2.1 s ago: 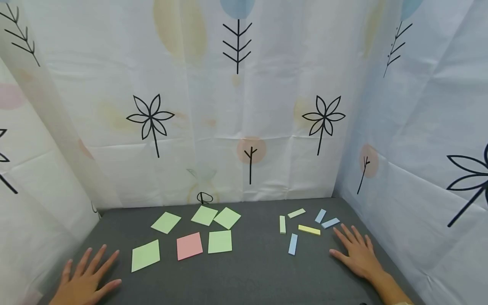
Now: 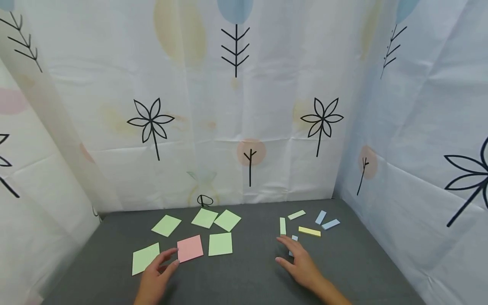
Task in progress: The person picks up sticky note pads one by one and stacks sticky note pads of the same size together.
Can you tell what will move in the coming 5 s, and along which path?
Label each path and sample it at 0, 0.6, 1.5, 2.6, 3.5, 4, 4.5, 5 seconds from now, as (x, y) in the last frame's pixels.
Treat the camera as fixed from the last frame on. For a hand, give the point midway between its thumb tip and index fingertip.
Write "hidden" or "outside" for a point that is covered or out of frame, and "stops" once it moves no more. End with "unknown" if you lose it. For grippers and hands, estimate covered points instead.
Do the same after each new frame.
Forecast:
green square sticky note pad: (220, 244) (220, 244) (222, 242) (234, 245) stops
left hand: (175, 255) (198, 253) (213, 240) (226, 245) (225, 252) (225, 252) (223, 251) (227, 252)
right hand: (276, 250) (254, 250) (230, 244) (243, 245) (237, 253) (237, 251) (239, 243) (240, 245)

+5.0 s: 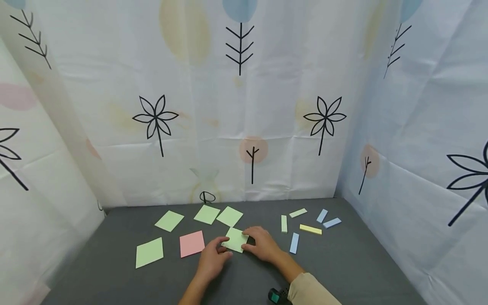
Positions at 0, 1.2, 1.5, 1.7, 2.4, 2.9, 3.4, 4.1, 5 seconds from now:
right hand: (241, 241) (239, 246) (239, 245) (239, 244) (239, 243) (240, 243) (239, 244) (239, 242) (233, 224)

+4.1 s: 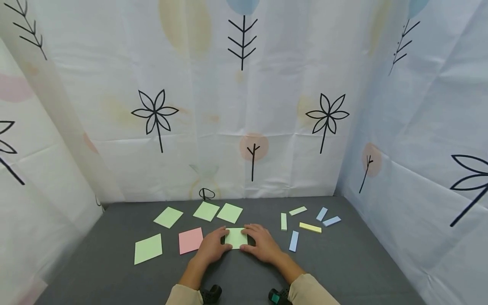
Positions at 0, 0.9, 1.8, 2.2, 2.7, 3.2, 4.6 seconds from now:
green square sticky note pad: (230, 213) (229, 213) (240, 214) (250, 215) (256, 221) stops
right hand: (239, 240) (233, 221) (243, 223) (252, 227) (253, 235) (254, 233) (260, 228)

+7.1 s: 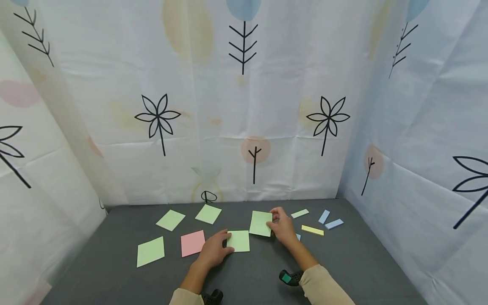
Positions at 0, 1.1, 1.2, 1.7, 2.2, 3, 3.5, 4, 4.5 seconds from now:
green square sticky note pad: (261, 224) (241, 238) (241, 238) stops
right hand: (267, 220) (247, 233) (247, 233) (244, 234) (243, 233) (245, 236) (243, 239) stops

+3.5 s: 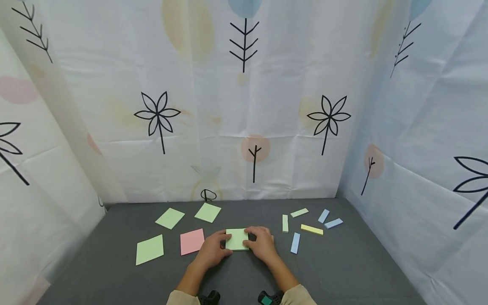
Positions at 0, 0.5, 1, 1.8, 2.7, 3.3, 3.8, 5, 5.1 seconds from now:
left hand: (230, 246) (230, 246) (230, 246) (228, 243) (212, 221) (211, 227) (209, 230) stops

